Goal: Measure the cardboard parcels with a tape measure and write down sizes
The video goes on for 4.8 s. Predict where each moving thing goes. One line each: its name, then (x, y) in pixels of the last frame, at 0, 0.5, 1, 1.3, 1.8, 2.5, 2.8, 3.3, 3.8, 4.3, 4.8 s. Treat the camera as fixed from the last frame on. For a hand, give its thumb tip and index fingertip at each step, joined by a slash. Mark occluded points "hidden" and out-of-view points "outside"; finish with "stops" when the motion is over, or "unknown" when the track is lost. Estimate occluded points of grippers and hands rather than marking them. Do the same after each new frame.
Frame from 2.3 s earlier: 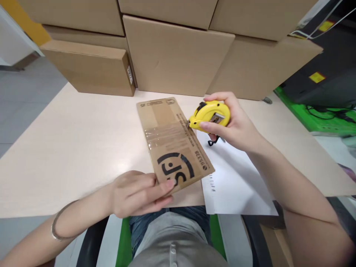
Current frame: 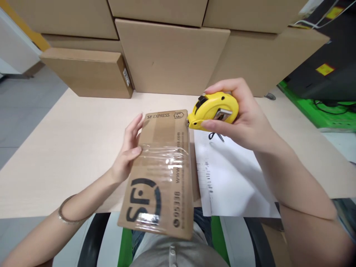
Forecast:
small SF cardboard parcel with yellow tape: (162, 171) (169, 174) (174, 177) (177, 178) (180, 177) (178, 174) (178, 168) stops
yellow tape measure: (215, 111) (251, 117) (186, 168) (184, 166) (184, 158) stops
black pen: (220, 137) (220, 137) (220, 137) (220, 137) (213, 125) (236, 123) (237, 121) (235, 121) (236, 122) (234, 122) (237, 120)
right hand: (201, 128)/(205, 95) (235, 129)/(242, 98) (180, 174)/(179, 151) (184, 156)/(187, 146) (210, 131)/(221, 138) (205, 130)/(216, 129) (205, 130)/(215, 130) (205, 132)/(215, 132) (206, 132)/(215, 132) (206, 132)/(216, 133) (206, 126)/(217, 129)

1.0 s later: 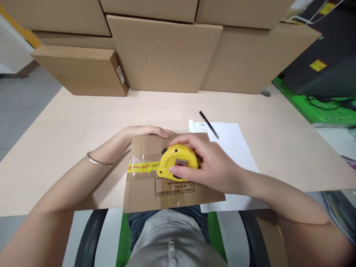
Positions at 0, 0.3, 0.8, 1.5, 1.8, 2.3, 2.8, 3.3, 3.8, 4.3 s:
small SF cardboard parcel with yellow tape: (168, 172) (171, 174) (174, 172) (172, 170) (172, 164) stops
yellow tape measure: (179, 162) (177, 161) (177, 153) stops
black pen: (209, 125) (209, 125) (208, 122) (230, 120) (231, 118) stops
right hand: (171, 168)/(170, 146) (176, 151)/(180, 141) (205, 128)/(216, 134) (200, 127)/(211, 126) (201, 127)/(211, 127) (201, 128)/(211, 129) (201, 129)/(211, 129) (201, 129)/(211, 129) (202, 123)/(212, 126) (201, 127)/(212, 128)

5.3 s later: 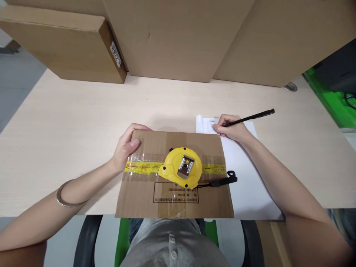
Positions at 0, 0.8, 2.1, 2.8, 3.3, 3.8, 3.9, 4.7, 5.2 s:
small SF cardboard parcel with yellow tape: (176, 173) (176, 173) (176, 172) (176, 172) (175, 173) (172, 176) stops
yellow tape measure: (182, 168) (182, 168) (182, 168) (182, 168) (182, 168) (172, 171) (145, 169) (238, 172) (255, 167)
black pen: (248, 119) (248, 119) (247, 118) (235, 106) (217, 128) stops
left hand: (141, 139)/(147, 132) (140, 139)/(147, 132) (140, 139)/(148, 132) (140, 140)/(147, 132) (126, 154)/(137, 125) (133, 189)/(141, 135) (133, 189)/(138, 136) (133, 177)/(147, 169) (132, 176)/(149, 168)
right hand: (210, 127)/(222, 130) (209, 128)/(222, 130) (210, 128)/(223, 130) (217, 121)/(229, 130) (230, 120)/(224, 119) (171, 187)/(162, 162) (144, 187)/(126, 163) (237, 182)/(220, 167) (244, 177)/(237, 160)

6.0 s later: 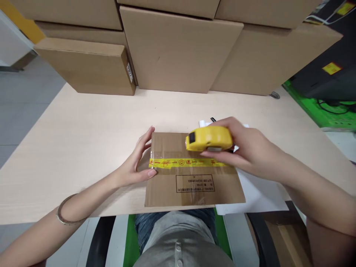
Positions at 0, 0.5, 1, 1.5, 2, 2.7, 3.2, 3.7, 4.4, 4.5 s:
small SF cardboard parcel with yellow tape: (193, 168) (193, 167) (199, 147) (200, 149) (201, 150) (197, 147) (197, 147) (188, 154) (206, 174) (208, 173)
yellow tape measure: (209, 139) (263, 144) (296, 142) (241, 124) (187, 133) (279, 132) (279, 131) (227, 124) (211, 98) (208, 98)
left hand: (154, 176)/(152, 129) (162, 157)/(164, 133) (166, 179)/(152, 140) (159, 183)/(145, 134) (160, 184)/(148, 142) (157, 180)/(154, 141) (158, 180)/(153, 141) (158, 205)/(150, 141) (178, 170)/(170, 119) (184, 165)/(174, 107)
right hand: (202, 154)/(202, 135) (259, 139)/(246, 138) (293, 138)/(284, 130) (218, 150)/(233, 108) (182, 151)/(166, 135) (256, 149)/(285, 127) (262, 149)/(286, 124) (210, 153)/(218, 125) (197, 112)/(205, 93) (196, 112)/(202, 84)

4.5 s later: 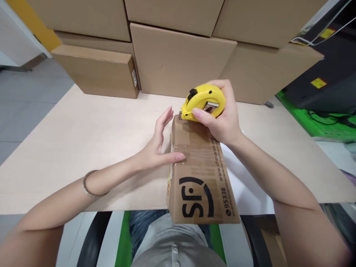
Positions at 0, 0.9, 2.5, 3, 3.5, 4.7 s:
small SF cardboard parcel with yellow tape: (201, 169) (201, 169) (180, 172) (182, 170) hidden (180, 172)
yellow tape measure: (204, 103) (240, 124) (189, 169) (188, 172) stops
black pen: (210, 123) (210, 123) (210, 123) (220, 136) (233, 126) (242, 130)
left hand: (180, 162)/(173, 109) (181, 153)/(188, 126) (172, 134)/(173, 135) (179, 137)/(193, 142) unknown
right hand: (191, 113)/(198, 91) (227, 133)/(234, 111) (179, 176)/(181, 159) (219, 137)/(233, 142) (226, 131)/(227, 138) (210, 136)/(220, 137)

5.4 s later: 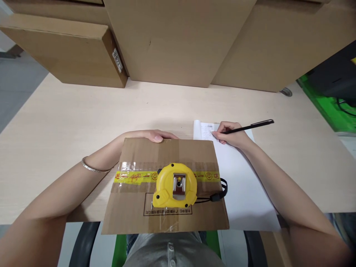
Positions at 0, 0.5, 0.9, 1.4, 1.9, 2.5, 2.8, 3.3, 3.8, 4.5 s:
left hand: (155, 142)/(176, 141) (155, 142)/(175, 141) (156, 143)/(176, 141) (156, 142)/(175, 140) (156, 143)/(177, 141) (159, 143)/(177, 141) (162, 146)/(179, 141) stops

